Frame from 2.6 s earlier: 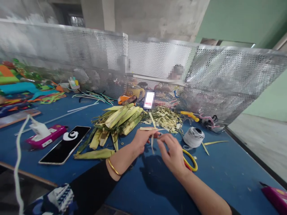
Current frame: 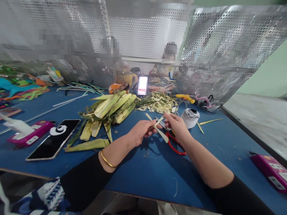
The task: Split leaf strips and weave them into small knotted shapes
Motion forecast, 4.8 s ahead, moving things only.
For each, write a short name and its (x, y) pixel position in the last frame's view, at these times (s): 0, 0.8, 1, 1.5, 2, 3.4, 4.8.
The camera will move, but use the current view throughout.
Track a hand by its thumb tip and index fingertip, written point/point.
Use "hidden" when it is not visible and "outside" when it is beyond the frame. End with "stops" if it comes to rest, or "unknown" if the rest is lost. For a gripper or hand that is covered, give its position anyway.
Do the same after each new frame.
pale green knotted leaf strips: (156, 125) (158, 125) (160, 124) (154, 117) (153, 117) (155, 122) (161, 127)
left hand: (159, 120)/(162, 129) (160, 119)/(158, 128) (163, 124)/(160, 132) (159, 120)/(159, 119) (156, 119)/(156, 117) (158, 118)/(157, 125) (162, 127)/(162, 133)
right hand: (164, 113)/(165, 117) (160, 117)/(159, 118) (160, 117)/(160, 119) (166, 113)/(166, 117) (152, 125)/(152, 130) (161, 114)/(161, 123) (161, 116)/(160, 121)

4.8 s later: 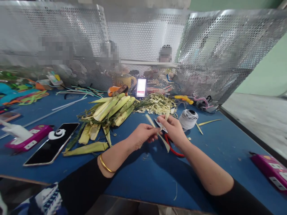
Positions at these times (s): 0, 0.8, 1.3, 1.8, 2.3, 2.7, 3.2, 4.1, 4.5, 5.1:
pale green knotted leaf strips: (160, 129) (161, 125) (154, 120) (153, 120) (156, 117) (153, 119) (151, 120) (153, 120) (157, 133) (155, 122)
left hand: (161, 129)/(161, 135) (154, 116)/(153, 117) (154, 121)/(154, 123) (152, 117)/(153, 123) (157, 119)/(158, 119) (154, 118)/(153, 121) (154, 121)/(153, 120) (156, 120)/(155, 121) (163, 138)/(160, 146) (156, 125)/(157, 124)
right hand: (159, 118)/(159, 123) (160, 117)/(160, 123) (163, 116)/(163, 121) (156, 124)/(157, 129) (163, 122)/(160, 125) (157, 123)/(160, 128) (154, 128)/(155, 134) (156, 130)/(158, 137) (155, 126)/(158, 129) (159, 123)/(158, 125)

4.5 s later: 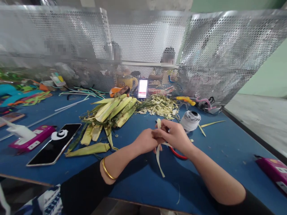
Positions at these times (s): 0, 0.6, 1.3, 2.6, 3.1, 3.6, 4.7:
pale green knotted leaf strips: (159, 134) (157, 123) (154, 124) (160, 126) (159, 126) (156, 123) (159, 127)
left hand: (165, 139)/(162, 148) (159, 126)/(160, 125) (162, 127)/(159, 124) (162, 130)/(162, 131) (165, 130)/(162, 130) (157, 124)/(155, 123) (159, 130)/(155, 128)
right hand: (157, 127)/(160, 130) (161, 124)/(160, 127) (156, 130)/(155, 133) (163, 122)/(165, 128) (162, 124)/(166, 130) (163, 122)/(162, 123) (160, 129)/(161, 130)

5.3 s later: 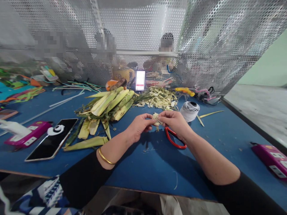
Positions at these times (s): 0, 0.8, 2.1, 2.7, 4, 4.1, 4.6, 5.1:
pale green knotted leaf strips: (156, 119) (156, 120) (157, 122) (158, 122) (156, 121) (156, 120) (160, 127) (164, 129)
left hand: (159, 121)/(154, 120) (158, 122)/(158, 122) (159, 126)/(159, 129) (160, 125)/(158, 129) (159, 122)/(158, 125) (159, 121)/(157, 124) (161, 130)/(161, 133) (168, 133)/(164, 136)
right hand: (157, 118)/(158, 120) (156, 118)/(158, 119) (158, 120)/(159, 120) (157, 119)/(160, 119) (159, 118)/(159, 120) (160, 118)/(158, 120) (156, 120)/(161, 123) (159, 112)/(162, 117)

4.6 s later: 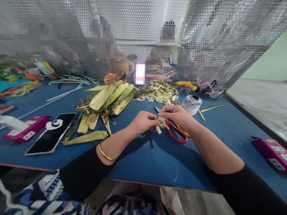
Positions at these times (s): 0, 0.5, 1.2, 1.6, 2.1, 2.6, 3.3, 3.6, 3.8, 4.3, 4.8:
pale green knotted leaf strips: (161, 121) (165, 123) (153, 110) (152, 110) (153, 109) (152, 109) (156, 111) (157, 115) (155, 114) (158, 115) (151, 113)
left hand: (162, 124)/(162, 127) (169, 127)/(164, 131) (157, 110)/(155, 114) (156, 109)/(154, 113) (158, 111)/(156, 113) (156, 112)/(155, 112) (156, 111)/(157, 110) (161, 111)/(159, 117) (162, 112)/(156, 118) (163, 117)/(160, 121) (155, 114)/(153, 119)
right hand: (157, 114)/(161, 117) (160, 106)/(163, 111) (155, 115)/(164, 122) (156, 114)/(156, 115) (153, 118)/(151, 120) (153, 122)/(151, 123) (165, 102)/(163, 112) (159, 108)/(163, 114) (157, 108)/(161, 114) (162, 107)/(166, 115) (154, 102)/(157, 108)

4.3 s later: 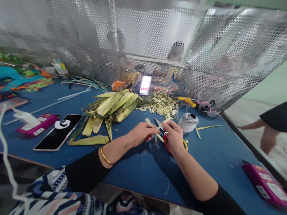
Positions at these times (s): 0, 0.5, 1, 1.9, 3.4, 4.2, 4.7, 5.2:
pale green knotted leaf strips: (158, 129) (152, 126) (152, 127) (152, 126) (148, 124) (153, 125) (148, 119) (154, 110)
left hand: (162, 132)/(158, 134) (155, 127)/(152, 131) (157, 129)/(152, 135) (154, 122)/(153, 129) (152, 123)/(151, 124) (156, 126)/(154, 125) (152, 121)/(148, 118) (144, 117)/(148, 114)
right hand: (162, 122)/(165, 129) (155, 116)/(157, 122) (150, 121)/(153, 125) (155, 117)/(157, 124) (156, 121)/(155, 126) (160, 117)/(158, 120) (148, 126)/(150, 134) (160, 117)/(158, 119)

